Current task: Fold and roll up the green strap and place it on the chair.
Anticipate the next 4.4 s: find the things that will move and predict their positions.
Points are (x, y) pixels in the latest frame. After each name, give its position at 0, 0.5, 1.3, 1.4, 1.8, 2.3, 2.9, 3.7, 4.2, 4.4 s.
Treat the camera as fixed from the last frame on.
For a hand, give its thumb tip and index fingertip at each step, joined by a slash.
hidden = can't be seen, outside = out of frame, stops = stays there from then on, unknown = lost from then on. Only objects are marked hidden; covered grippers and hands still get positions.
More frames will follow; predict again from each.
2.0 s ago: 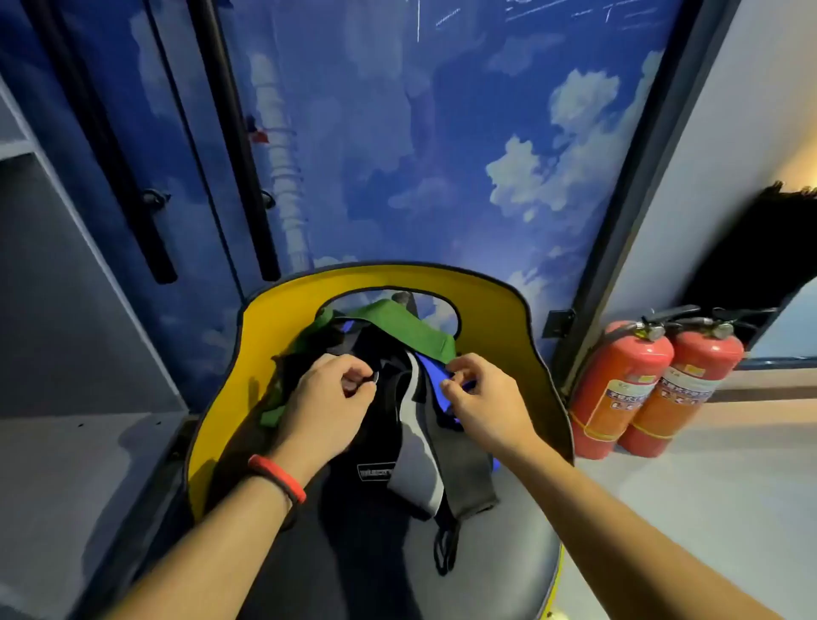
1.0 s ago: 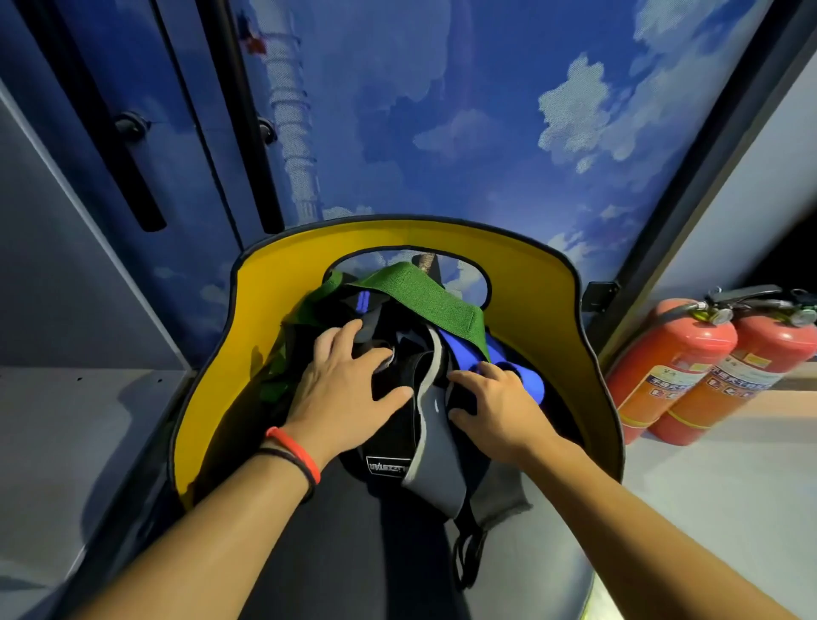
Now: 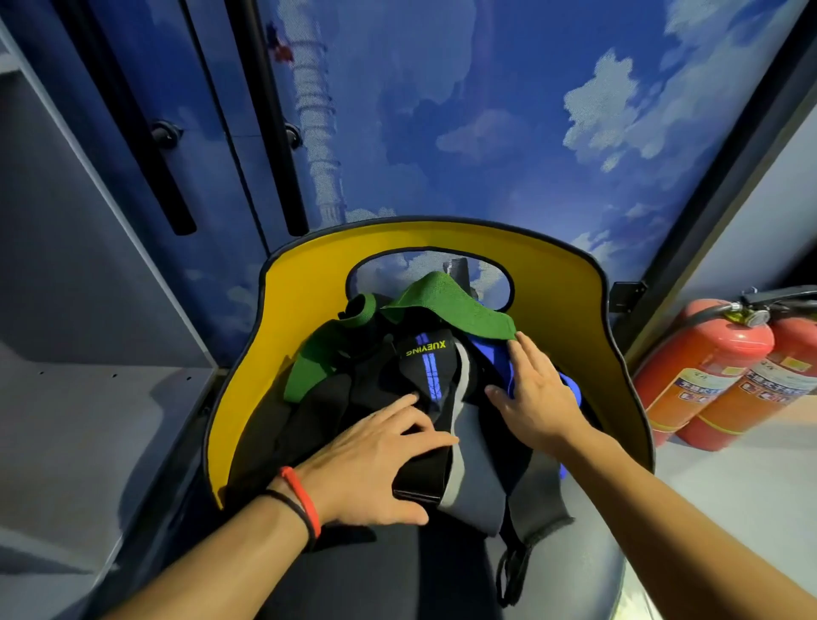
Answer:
green elastic strap: (437, 298) (441, 287) (416, 340) (411, 351) (410, 393) (415, 387) (414, 379) (425, 390) (418, 381) (422, 378)
blue elastic strap: (504, 364) (504, 364) (504, 364) (504, 364) (504, 364) (522, 440) (491, 350) stops
black strap with blue stripes: (429, 368) (414, 331) (418, 319) stops
left hand: (430, 512)/(459, 435) (413, 436)/(432, 375) (389, 329)/(370, 323) (379, 347)/(363, 324) (364, 384)/(385, 350) (353, 385)/(365, 360) (359, 390)/(363, 364) (417, 376)/(397, 391) (329, 334)/(316, 330) (336, 326)/(327, 320)
right hand: (486, 382)/(510, 333) (519, 345)/(538, 296) (472, 418)/(451, 397) (454, 444)/(436, 413) (476, 438)/(479, 440) (460, 369)/(456, 362) (489, 367)/(494, 344) (448, 369)/(441, 354) (504, 355)/(503, 336) (523, 355)/(532, 338)

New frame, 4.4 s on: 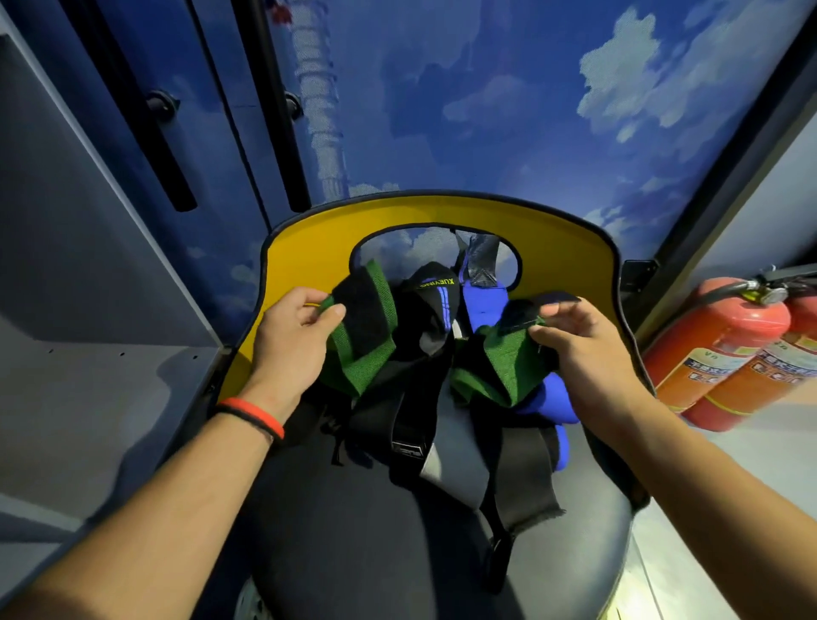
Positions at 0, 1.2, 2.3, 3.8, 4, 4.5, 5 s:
green elastic strap: (428, 355) (364, 300) (393, 322) (400, 396) (413, 396) (456, 406) (461, 419)
blue elastic strap: (546, 394) (554, 368) (509, 386) stops
black strap with blue stripes: (434, 302) (434, 302) (434, 302) (434, 302) (434, 302) (434, 302) (484, 299)
left hand: (340, 302)/(330, 296) (265, 278)/(264, 266) (285, 300)/(259, 285) (387, 374)/(402, 346) (415, 352)/(415, 328) (441, 316)/(439, 327) (462, 357)/(469, 279)
right hand: (532, 332)/(541, 314) (549, 349)/(599, 315) (529, 332)/(530, 316) (498, 310)/(497, 298) (496, 336)/(493, 318) (508, 340)/(484, 319) (529, 368)/(480, 325)

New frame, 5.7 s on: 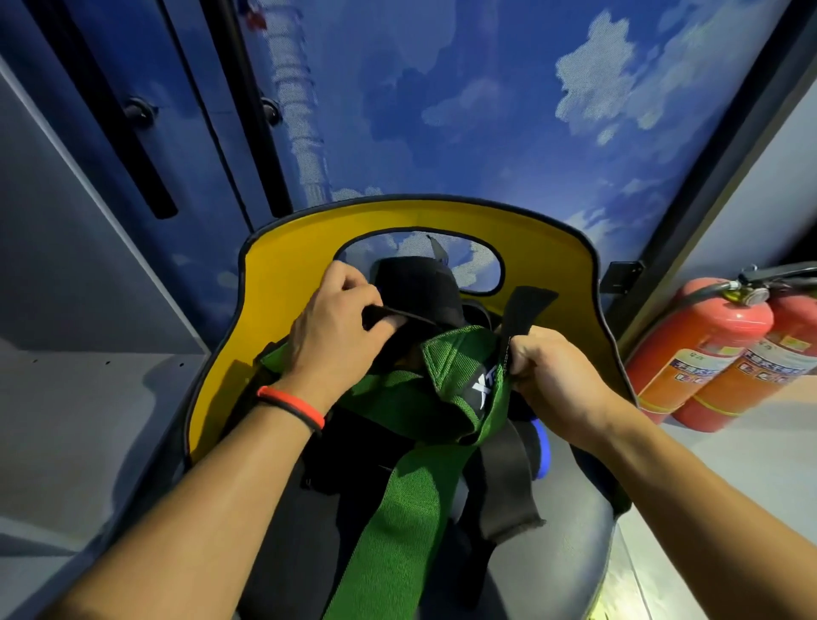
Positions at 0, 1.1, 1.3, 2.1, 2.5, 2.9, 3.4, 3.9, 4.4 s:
green elastic strap: (440, 422) (490, 400) (496, 399) (479, 382) (433, 377) (432, 378) (431, 380) (433, 380) (439, 381)
black strap with blue stripes: (415, 294) (348, 310) (355, 306) (324, 311) (289, 316) stops
left hand: (402, 316)/(379, 314) (289, 287)/(288, 293) (324, 318)/(294, 271) (371, 271)/(374, 303) (396, 291)/(421, 294) (395, 299)/(421, 294) (403, 303)/(392, 342) (420, 301)/(420, 306) (404, 289)/(405, 325)
right hand: (515, 375)/(540, 355) (520, 336)/(527, 328) (523, 332)/(520, 320) (522, 284)/(554, 311) (430, 303)/(420, 307) (458, 301)/(456, 295) (464, 301)/(449, 285) (464, 305)/(469, 307) (467, 308)/(464, 304)

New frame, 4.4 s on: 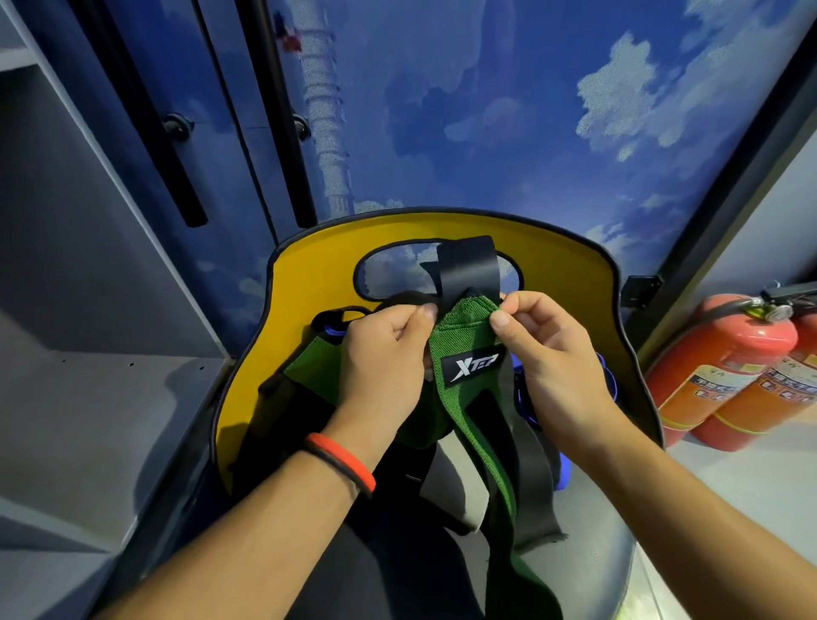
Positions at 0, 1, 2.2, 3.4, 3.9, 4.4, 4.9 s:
green elastic strap: (466, 390) (462, 391) (457, 393) (452, 390) (432, 369) (425, 381) (413, 379)
left hand: (434, 299)/(433, 334) (430, 306)/(441, 302) (448, 307)/(447, 305) (423, 274)/(384, 264) (417, 242)/(416, 235) (398, 260)/(409, 242) (371, 262)/(363, 210)
right hand: (495, 319)/(492, 316) (492, 305)/(493, 311) (453, 339)/(468, 306) (488, 294)/(461, 301) (474, 320)/(448, 329) (464, 330)/(442, 329) (437, 351)/(419, 354)

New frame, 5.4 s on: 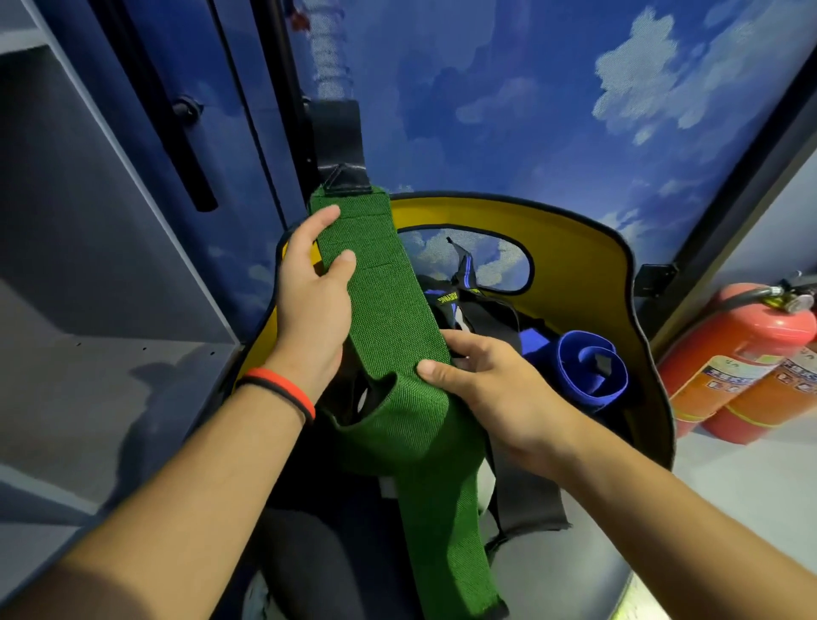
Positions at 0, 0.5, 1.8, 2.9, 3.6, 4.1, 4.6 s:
green elastic strap: (406, 364) (413, 371) (414, 337) (396, 394) (392, 450) (393, 451) (397, 467)
left hand: (348, 254)/(337, 208) (383, 268)/(375, 235) (353, 269)/(332, 193) (338, 300)/(340, 248) (365, 362)/(359, 326) (378, 460)/(386, 483) (378, 475)/(383, 476)
right hand: (423, 372)/(404, 349) (433, 369)/(434, 371) (432, 369)/(464, 379) (419, 403)/(425, 384) (412, 473)/(403, 471) (416, 464)/(404, 462) (418, 509)/(432, 479)

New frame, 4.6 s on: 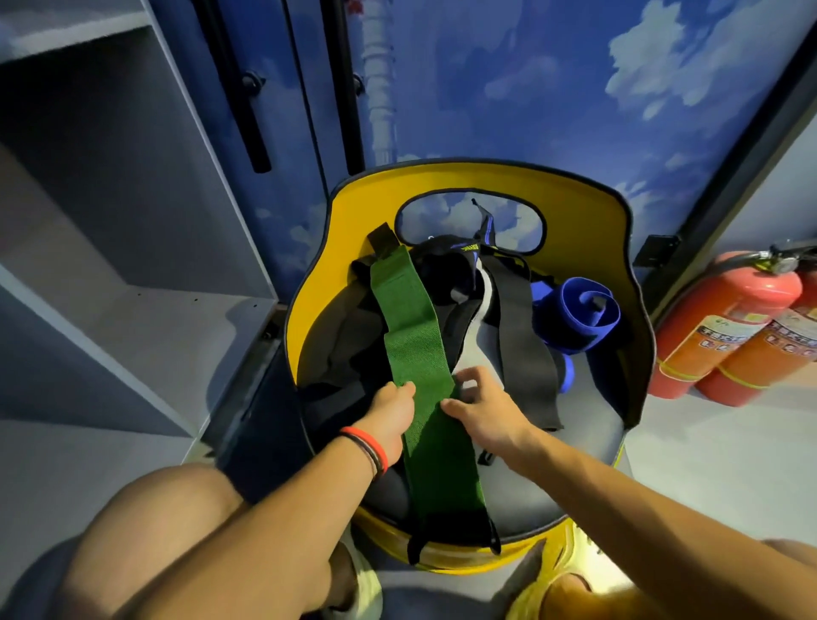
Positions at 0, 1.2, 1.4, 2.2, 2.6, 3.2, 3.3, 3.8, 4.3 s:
green elastic strap: (424, 377) (425, 381) (427, 382) (421, 359) stops
left hand: (407, 386)/(410, 391) (422, 469)/(412, 443) (419, 466)/(416, 448) (455, 496)/(446, 480) (443, 501)/(446, 469) (437, 487)/(432, 474) (437, 487)/(433, 473) (434, 478)/(436, 471) (432, 479)/(430, 462)
right hand: (442, 401)/(453, 382) (469, 462)/(476, 444) (476, 461)/(478, 449) (470, 490)/(474, 484) (469, 492)/(472, 475) (469, 482)/(465, 474) (477, 482)/(464, 471) (470, 470)/(466, 458) (467, 465)/(462, 454)

